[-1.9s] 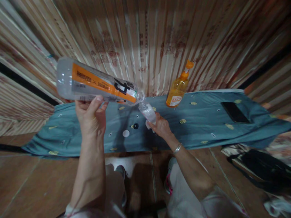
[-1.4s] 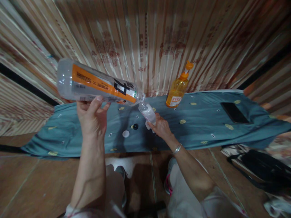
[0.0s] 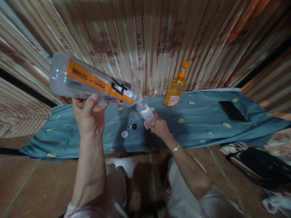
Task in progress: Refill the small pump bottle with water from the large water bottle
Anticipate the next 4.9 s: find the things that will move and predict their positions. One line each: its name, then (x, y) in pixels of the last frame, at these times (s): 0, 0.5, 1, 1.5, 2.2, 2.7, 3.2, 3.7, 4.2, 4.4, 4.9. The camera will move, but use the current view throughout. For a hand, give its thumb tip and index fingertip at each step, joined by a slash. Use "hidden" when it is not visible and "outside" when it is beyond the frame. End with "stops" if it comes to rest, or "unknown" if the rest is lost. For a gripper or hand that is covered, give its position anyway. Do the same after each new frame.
large clear water bottle with orange label: (93, 82) (93, 81) (93, 79) (93, 77) (92, 74) (92, 74) (96, 81) (99, 101) (116, 112) (115, 113) (112, 117)
left hand: (103, 98)/(86, 85) (102, 96)/(87, 87) (103, 95)/(88, 86) (104, 92)/(88, 84) (104, 90)/(86, 82) (104, 90)/(86, 80) (104, 95)/(87, 83) (93, 103)/(92, 105) (106, 119)/(115, 115) unknown

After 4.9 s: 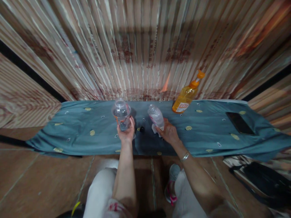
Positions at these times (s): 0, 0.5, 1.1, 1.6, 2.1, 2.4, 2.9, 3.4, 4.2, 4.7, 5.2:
small clear bottle with pink label: (156, 116) (156, 116) (154, 116) (155, 117) (146, 114) (147, 116) (155, 119) (157, 120) (159, 121) (159, 120) (161, 119)
crumpled white tissue: (155, 130) (154, 129) (156, 131) (162, 131) (158, 126) (157, 125) (162, 111) (167, 115) (170, 123) (168, 114) (167, 119)
left hand: (120, 122)/(126, 117) (119, 126)/(129, 121) (162, 123)/(149, 111) (162, 122)/(152, 115) (154, 123)/(144, 115) (154, 124)/(144, 116) (160, 128)/(153, 116) (160, 130)/(153, 115) (161, 130)/(155, 118) (161, 128)/(155, 116) unknown
right hand: (157, 126)/(161, 120) (157, 127)/(161, 120) (157, 127)/(160, 121) (165, 128)/(164, 120) (157, 129)/(160, 123) (160, 128)/(158, 125) (164, 118)/(159, 109) (166, 121)/(160, 113) (167, 122)/(165, 120) (168, 123)/(165, 111) (164, 132)/(162, 119)

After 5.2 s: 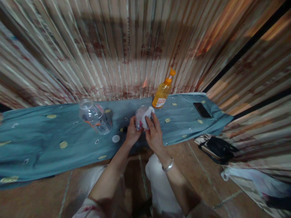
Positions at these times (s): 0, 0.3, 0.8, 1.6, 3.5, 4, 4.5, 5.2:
small clear bottle with pink label: (142, 117) (143, 116) (146, 118) (141, 116) (118, 125) (119, 124) (128, 123) (135, 124)
black bottle cap: (125, 130) (125, 130) (125, 130) (125, 130) hidden hidden (129, 110) (132, 114)
crumpled white tissue: (148, 117) (149, 125) (152, 123) (149, 123) (144, 128) stops
right hand: (147, 129)/(144, 118) (148, 132)/(148, 121) (151, 126)/(151, 117) (147, 128)/(146, 119) unknown

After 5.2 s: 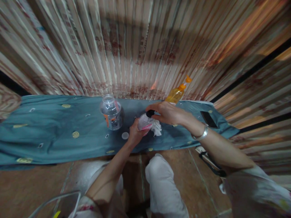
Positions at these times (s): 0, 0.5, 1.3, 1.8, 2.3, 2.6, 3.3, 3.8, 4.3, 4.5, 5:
right hand: (153, 116)/(145, 114) (146, 115)/(150, 113) (148, 118)/(144, 114) (145, 117)/(148, 113) stops

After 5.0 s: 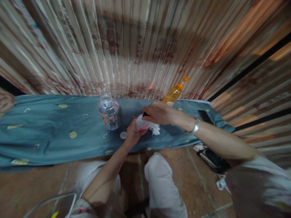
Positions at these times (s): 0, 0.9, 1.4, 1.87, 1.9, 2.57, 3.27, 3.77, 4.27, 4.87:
large clear water bottle with orange label: (110, 113) (110, 113) (110, 113) (110, 113) (110, 113) (110, 113) (110, 111) (123, 113) (128, 115) (129, 115)
small clear bottle with pink label: (142, 124) (174, 111) (176, 107) (175, 108) (175, 108) (172, 108) stops
black bottle cap: (145, 114) (179, 101) (181, 98) stops
white bottle cap: (123, 135) (123, 135) (123, 135) (123, 135) (123, 135) (125, 132) (127, 129) (126, 100) (128, 106) (130, 107)
left hand: (147, 128)/(141, 119) (171, 127)/(165, 112) (175, 123)/(169, 110) (171, 124)/(167, 114) (170, 125)/(166, 115) (129, 127)/(121, 113) (120, 119)/(96, 108) (126, 122)/(115, 112) (129, 124)/(119, 111) (130, 123)/(121, 111)
right hand: (144, 116)/(146, 114) (174, 103)/(177, 100) (179, 100)/(180, 98) (179, 100)/(181, 94) (179, 100)/(181, 94) (125, 137)/(122, 132) (126, 133)/(122, 126) (125, 107)/(122, 96) (131, 110)/(121, 104) (130, 112)/(126, 105)

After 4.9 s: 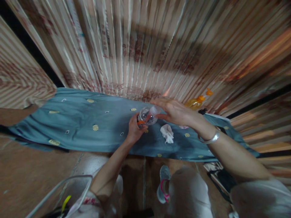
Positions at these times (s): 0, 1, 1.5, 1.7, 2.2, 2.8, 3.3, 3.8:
large clear water bottle with orange label: (146, 117) (146, 118) (146, 115) (148, 116) (155, 120) (162, 122) (165, 126) (154, 117)
white bottle cap: (154, 110) (153, 110) (150, 105) (153, 107) (159, 107) (168, 112) (178, 121) (166, 104)
crumpled white tissue: (167, 133) (167, 133) (167, 133) (166, 132) (175, 124) (179, 121) (175, 113) (163, 118)
left hand: (146, 126)/(140, 113) (146, 126)/(140, 113) (148, 125)/(140, 112) (152, 127)/(141, 113) (159, 130)/(152, 120) (163, 133)/(157, 121) (163, 137)/(160, 121) (156, 128)/(151, 117)
right hand: (153, 115)/(150, 108) (153, 113)/(154, 111) (163, 121)/(165, 113) (162, 131)/(165, 121) (171, 124)/(169, 118) (176, 122)/(172, 114) (176, 115)/(170, 114) (162, 130)/(155, 123)

